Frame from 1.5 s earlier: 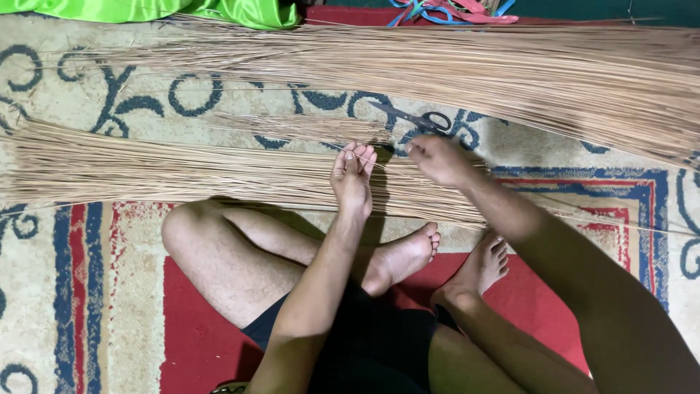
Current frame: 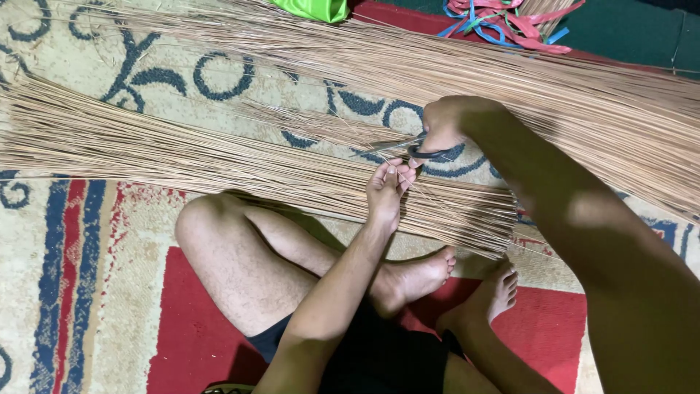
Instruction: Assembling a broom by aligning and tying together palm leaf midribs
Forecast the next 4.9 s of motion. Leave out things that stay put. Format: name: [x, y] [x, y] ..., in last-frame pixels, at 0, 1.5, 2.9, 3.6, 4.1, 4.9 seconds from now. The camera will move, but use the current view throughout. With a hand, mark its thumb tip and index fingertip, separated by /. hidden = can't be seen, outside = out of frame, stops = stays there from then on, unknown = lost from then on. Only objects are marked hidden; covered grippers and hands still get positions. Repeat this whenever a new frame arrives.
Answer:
black-handled scissors: [407, 148] [446, 133] stops
bundle of trimmed palm midribs: [268, 175] [268, 175] [268, 175] [268, 175] [268, 175] [295, 181]
few thin palm midribs: [498, 231] [530, 221] [463, 217] [396, 200] [378, 193] hidden
left hand: [390, 168]/[399, 159] [375, 157]/[380, 148] [319, 188]/[325, 183] [328, 195]/[331, 190] [330, 194]/[340, 186] [321, 196]/[327, 184]
right hand: [425, 156]/[438, 149] [458, 160]/[455, 167] [465, 227]/[459, 225] [462, 226]/[458, 220] [452, 221]/[446, 217] [442, 221]/[445, 216]

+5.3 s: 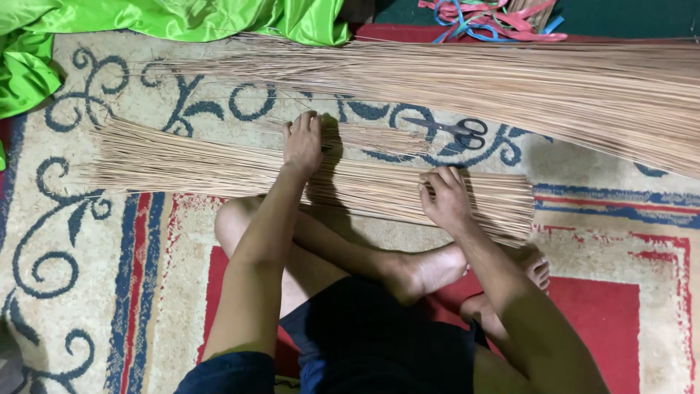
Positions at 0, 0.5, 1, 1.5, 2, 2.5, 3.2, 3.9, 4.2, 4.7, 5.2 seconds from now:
few thin palm midribs: hidden hidden hidden hidden hidden [408, 106] [409, 145] [416, 165] [408, 167] [404, 172] [370, 160]
left hand: [311, 145]/[318, 121] [309, 132]/[316, 120] [332, 146]/[336, 113] [325, 139]/[324, 113] [341, 130]/[344, 126] [355, 109]/[356, 104] [369, 151]/[364, 148] [402, 184]/[405, 176] [371, 173]/[372, 170] [411, 191]/[409, 188] [333, 159]/[329, 159]
right hand: [421, 187]/[422, 179] [401, 176]/[400, 168] [432, 158]/[434, 146] [445, 159]/[449, 143] [441, 157]/[441, 142] [434, 156]/[432, 140] [399, 154]/[400, 147] [420, 180]/[420, 178] [454, 187]/[452, 181] [424, 193]/[422, 189] [475, 188]/[476, 183]

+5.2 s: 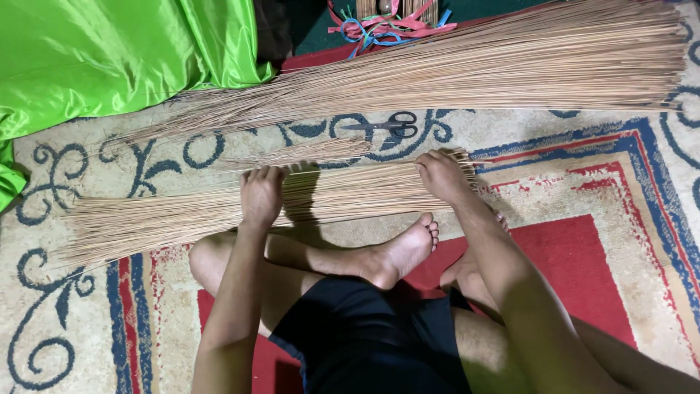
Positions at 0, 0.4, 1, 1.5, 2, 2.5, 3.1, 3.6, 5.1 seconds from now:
few thin palm midribs: [317, 170] [310, 177] [313, 182] [312, 182] [308, 177] [306, 174] [305, 174] [305, 173] [290, 175]
left hand: [284, 177]/[281, 178] [363, 183]/[365, 183] [370, 179]/[377, 176] [386, 180]/[384, 180] [387, 165]/[387, 163] [385, 161]/[384, 160] [386, 157]/[389, 158] [390, 161]/[392, 160] [383, 166]/[384, 167]
right hand: [418, 168]/[417, 163] [374, 185]/[373, 183] [441, 171]/[437, 170] [446, 176]/[445, 169] [468, 163]/[464, 146] [461, 143]/[468, 126] [458, 135]/[481, 115] [464, 134]/[481, 116] [405, 166]/[404, 165]

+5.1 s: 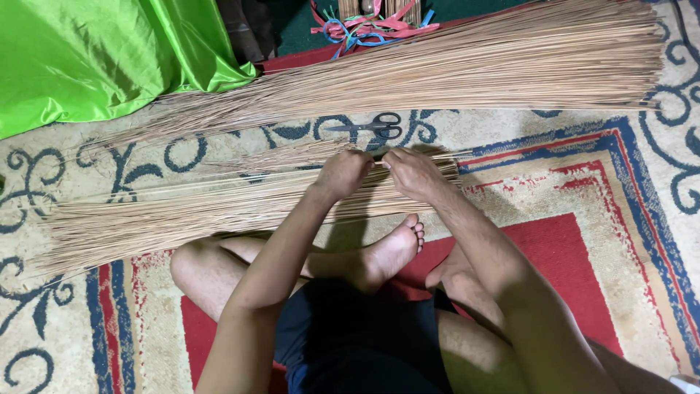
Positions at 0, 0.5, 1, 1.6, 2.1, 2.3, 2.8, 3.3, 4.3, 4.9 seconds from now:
few thin palm midribs: [273, 178] [268, 174] [292, 169] [340, 170] [376, 171] [387, 172] [423, 173] [461, 175] [489, 191] [483, 190]
left hand: [366, 168]/[368, 170] [353, 171]/[360, 172] [320, 171]/[326, 170] [348, 180]/[353, 176] [346, 183]/[352, 179] [352, 185]/[358, 179] [344, 186]/[349, 180] [330, 186]/[334, 185] [346, 163]/[344, 150] [345, 166]/[345, 156]
right hand: [389, 168]/[388, 167] [378, 174]/[376, 169] [419, 161]/[419, 161] [390, 172]/[388, 171] [382, 186]/[377, 182] [380, 182]/[375, 180] [390, 184]/[382, 183] [407, 180]/[401, 182] [367, 170]/[366, 176] [389, 133]/[389, 122]

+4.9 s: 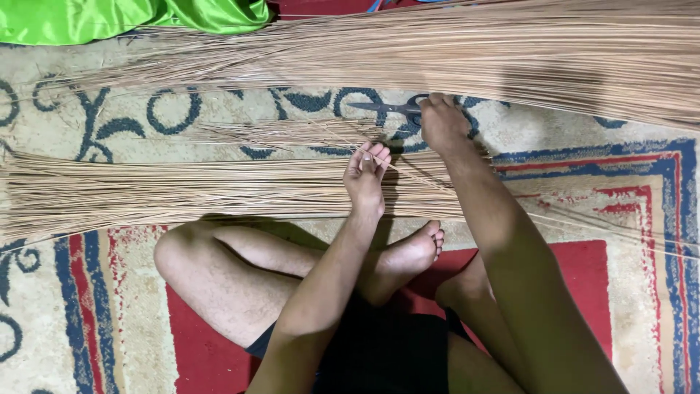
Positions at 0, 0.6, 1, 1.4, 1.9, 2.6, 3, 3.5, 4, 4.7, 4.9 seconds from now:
black-handled scissors: [402, 109] [431, 111] [411, 118] [404, 127] [397, 130] [393, 131] [392, 133] [419, 106] stops
few thin palm midribs: [525, 216] [507, 208] [510, 216] [515, 224] [515, 224] [513, 228] [513, 226] [512, 221] [526, 219] [525, 195] [525, 190]
left hand: [366, 156]/[367, 144] [375, 155]/[376, 144] [375, 154]/[376, 141] [380, 151]/[383, 140] [383, 151]/[387, 140] [381, 152]/[385, 140] [379, 159]/[382, 148] [363, 151]/[364, 141] [349, 147]/[349, 138] [307, 149]/[279, 138] [356, 179]/[369, 164]
right hand: [422, 120]/[424, 106] [456, 133]/[458, 112] [423, 145]/[446, 124] [422, 147]/[443, 123] [421, 143]/[434, 127] [419, 142]/[431, 126] [414, 142]/[414, 122] [432, 120]/[438, 102] [409, 127]/[409, 131] [398, 169]/[394, 172] [392, 173]/[382, 174]

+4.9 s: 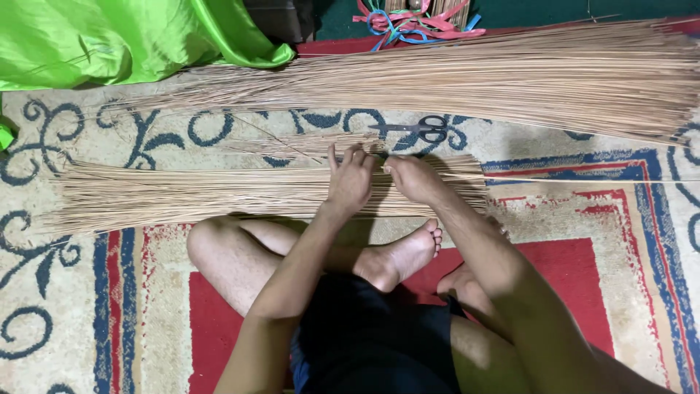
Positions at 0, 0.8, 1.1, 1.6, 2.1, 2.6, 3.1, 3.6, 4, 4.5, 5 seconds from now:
few thin palm midribs: [503, 178] [444, 171] [423, 174] [373, 173] [332, 176] hidden hidden hidden hidden hidden hidden
left hand: [362, 176]/[373, 164] [361, 178]/[360, 172] [356, 183]/[363, 176] [345, 185]/[345, 178] [337, 184]/[342, 182] [326, 191]/[330, 188] [329, 190]/[328, 189] [332, 192]/[331, 183] [313, 177]/[307, 166] [324, 158]/[316, 153] [358, 145]/[344, 144]
right hand: [393, 170]/[384, 172] [409, 179]/[404, 177] [409, 183]/[401, 178] [409, 182]/[401, 178] [410, 182]/[406, 177] [426, 185]/[425, 182] [424, 187]/[422, 184] [453, 171]/[463, 160] [456, 173]/[485, 160] [426, 175]/[445, 154] [415, 175]/[430, 153]

